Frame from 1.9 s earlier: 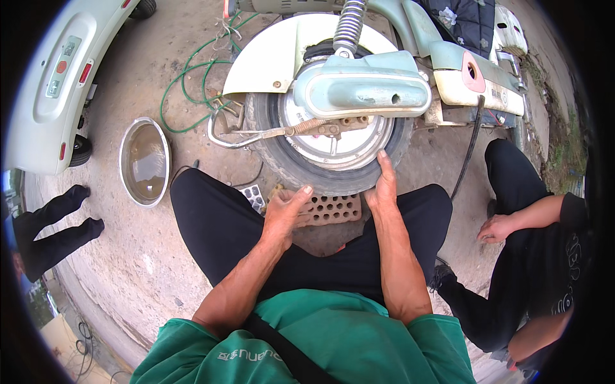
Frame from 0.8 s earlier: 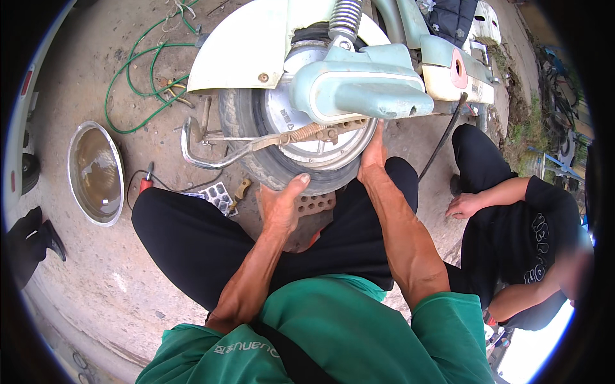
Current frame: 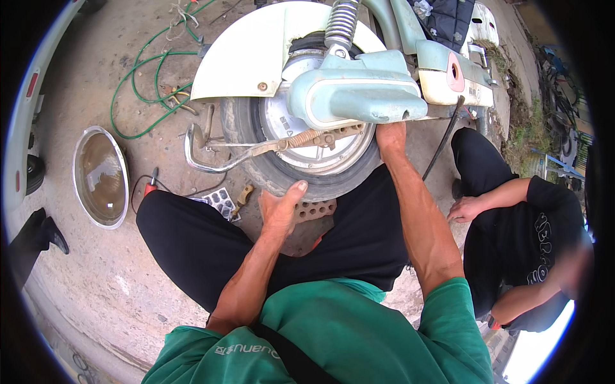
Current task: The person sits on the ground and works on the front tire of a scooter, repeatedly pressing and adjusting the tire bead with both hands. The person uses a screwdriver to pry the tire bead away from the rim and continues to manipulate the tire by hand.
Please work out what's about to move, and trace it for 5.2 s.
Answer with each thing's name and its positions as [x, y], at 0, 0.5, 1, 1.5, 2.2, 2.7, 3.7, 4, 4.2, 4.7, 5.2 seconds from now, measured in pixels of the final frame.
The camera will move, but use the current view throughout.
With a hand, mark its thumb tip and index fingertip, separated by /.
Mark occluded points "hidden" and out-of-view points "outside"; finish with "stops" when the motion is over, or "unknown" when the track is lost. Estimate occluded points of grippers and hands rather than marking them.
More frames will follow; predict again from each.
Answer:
scooter wheel with black tire and silver hub: [307, 132] [301, 143] [305, 137] [309, 129] [298, 135] [300, 130] [302, 142] [300, 134] [298, 129] [298, 122] [295, 119]
left hand: [303, 185]/[288, 161] [304, 192]/[289, 166] [266, 130]/[241, 120] [259, 125]/[230, 116] [266, 151]/[245, 136] [249, 121]/[228, 108] [280, 170]/[245, 157] [265, 149]/[246, 136] [257, 168]/[230, 151] [323, 195]/[325, 168] [325, 192]/[315, 165]
right hand: [379, 107]/[388, 108] [372, 111]/[378, 109] [380, 104]/[386, 103] [375, 126]/[374, 146] [379, 112]/[374, 132] [373, 112]/[378, 129] [381, 110]/[379, 118] [375, 108]/[380, 115] [374, 109]/[378, 117] [370, 100]/[373, 118] [367, 99]/[372, 115]

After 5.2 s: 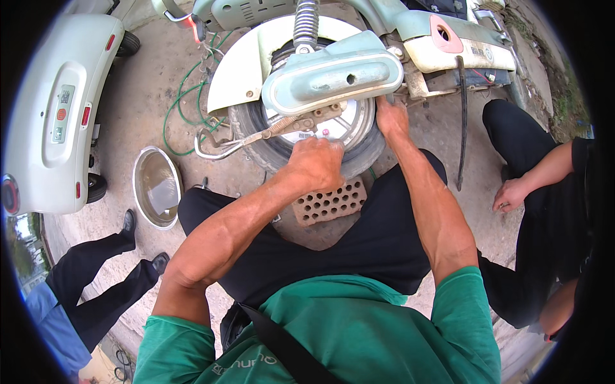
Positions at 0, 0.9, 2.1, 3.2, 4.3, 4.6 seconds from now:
scooter wheel with black tire and silver hub: [307, 117] [325, 122] [326, 127] [325, 127] [317, 127] [318, 126]
left hand: [339, 178]/[328, 155] [304, 192]/[286, 190] [285, 141]/[275, 132] [286, 140]/[274, 133] [285, 148]/[269, 140] [266, 126]/[250, 117]
right hand: [375, 86]/[391, 103] [386, 107]/[392, 133] [394, 107]/[402, 131] [394, 116]/[390, 142] [388, 95]/[399, 99] [387, 95]/[398, 97]

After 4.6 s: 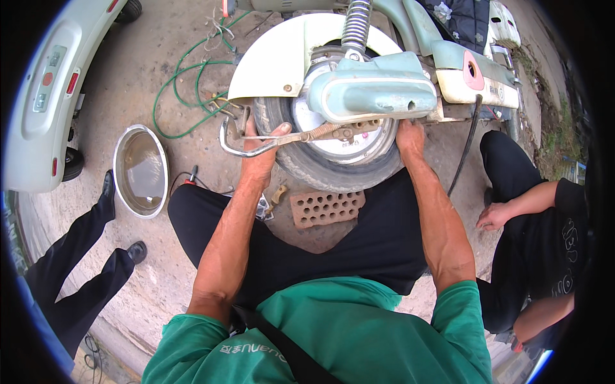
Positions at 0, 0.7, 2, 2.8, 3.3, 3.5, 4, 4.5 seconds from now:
scooter wheel with black tire and silver hub: [332, 131] [346, 123] [339, 131] [332, 125] stops
left hand: [286, 124]/[263, 110] [298, 121]/[278, 118] [296, 140]/[272, 133] [289, 144]/[271, 132] [274, 130]/[261, 113] [279, 133]/[269, 118] [274, 134]/[272, 121] [276, 119]/[264, 121]
right hand: [402, 110]/[409, 113] [411, 123]/[401, 144] [400, 121]/[400, 142] [399, 111]/[402, 131] [388, 110]/[400, 121] [389, 110]/[404, 118] [390, 110]/[407, 114] [390, 110]/[402, 111]

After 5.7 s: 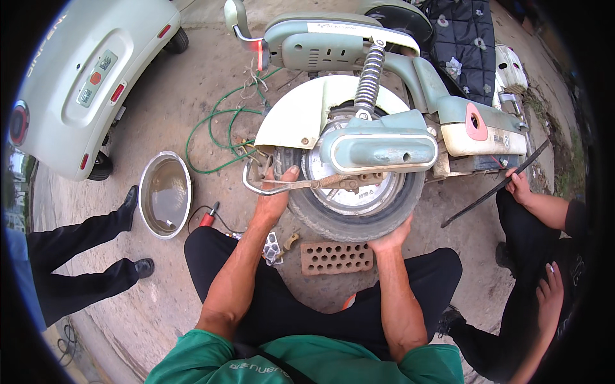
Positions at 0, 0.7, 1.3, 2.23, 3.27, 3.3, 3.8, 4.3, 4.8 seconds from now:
scooter wheel with black tire and silver hub: [351, 179] [349, 178] [350, 177] [344, 177] [339, 182] [339, 181] [339, 177] [343, 177] [338, 181]
left hand: [294, 168]/[283, 166] [291, 176]/[273, 169] [292, 165]/[293, 160] [297, 191]/[298, 180] [309, 210]/[304, 195] [314, 215]/[306, 199] [279, 171]/[289, 170] [285, 172]/[293, 170] [296, 206]/[300, 192]
right hand: [410, 200]/[388, 182] [411, 195]/[388, 178] [412, 202]/[390, 191] [418, 173]/[395, 167] [412, 176]/[393, 174] [413, 170]/[393, 169] [411, 170]/[395, 168] [400, 199]/[381, 195] [407, 184]/[388, 182]

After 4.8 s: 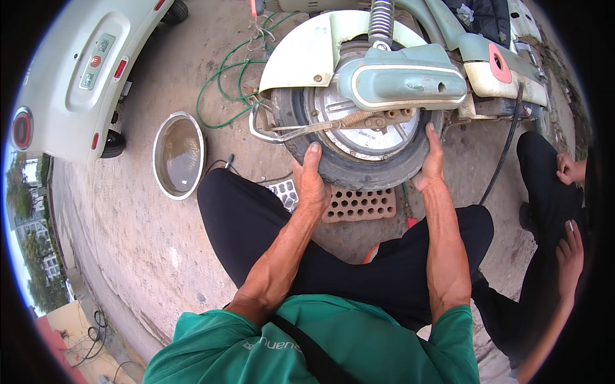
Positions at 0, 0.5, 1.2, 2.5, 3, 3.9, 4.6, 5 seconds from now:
left hand: [313, 145]/[317, 133] [317, 147]/[325, 137] [301, 127]/[313, 119] [319, 121]/[319, 116] [322, 123]/[324, 119] [322, 123]/[323, 115] [320, 125]/[321, 118] [315, 123]/[316, 115]
right hand: [431, 123]/[410, 123] [434, 111]/[413, 111] [437, 115]/[422, 119] [333, 97]/[325, 96] [335, 97]/[336, 94] [338, 95]/[339, 93] [340, 125]/[336, 117] [333, 118]/[328, 106]

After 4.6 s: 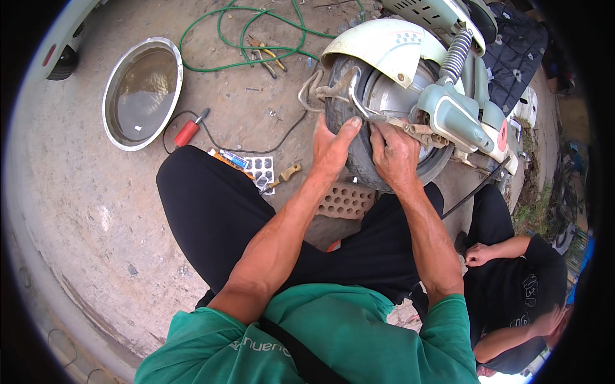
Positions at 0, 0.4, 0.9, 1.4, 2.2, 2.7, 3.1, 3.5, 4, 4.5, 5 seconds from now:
left hand: [355, 119]/[346, 109] [353, 116]/[345, 104] [357, 118]/[344, 108] [356, 117]/[343, 108] [355, 120]/[347, 110] [362, 125]/[344, 111] [364, 126]/[343, 113] [365, 134]/[342, 112] [360, 136]/[339, 112] [349, 131]/[337, 120] [343, 143]/[345, 110]
right hand: [375, 129]/[375, 120] [367, 117]/[368, 104] [370, 117]/[374, 108] [368, 118]/[375, 112] [365, 137]/[368, 130] [318, 224]/[320, 214] [276, 140]/[282, 137] [271, 123]/[280, 116] [270, 133]/[278, 129] [286, 165]/[293, 153] [361, 164]/[353, 137]

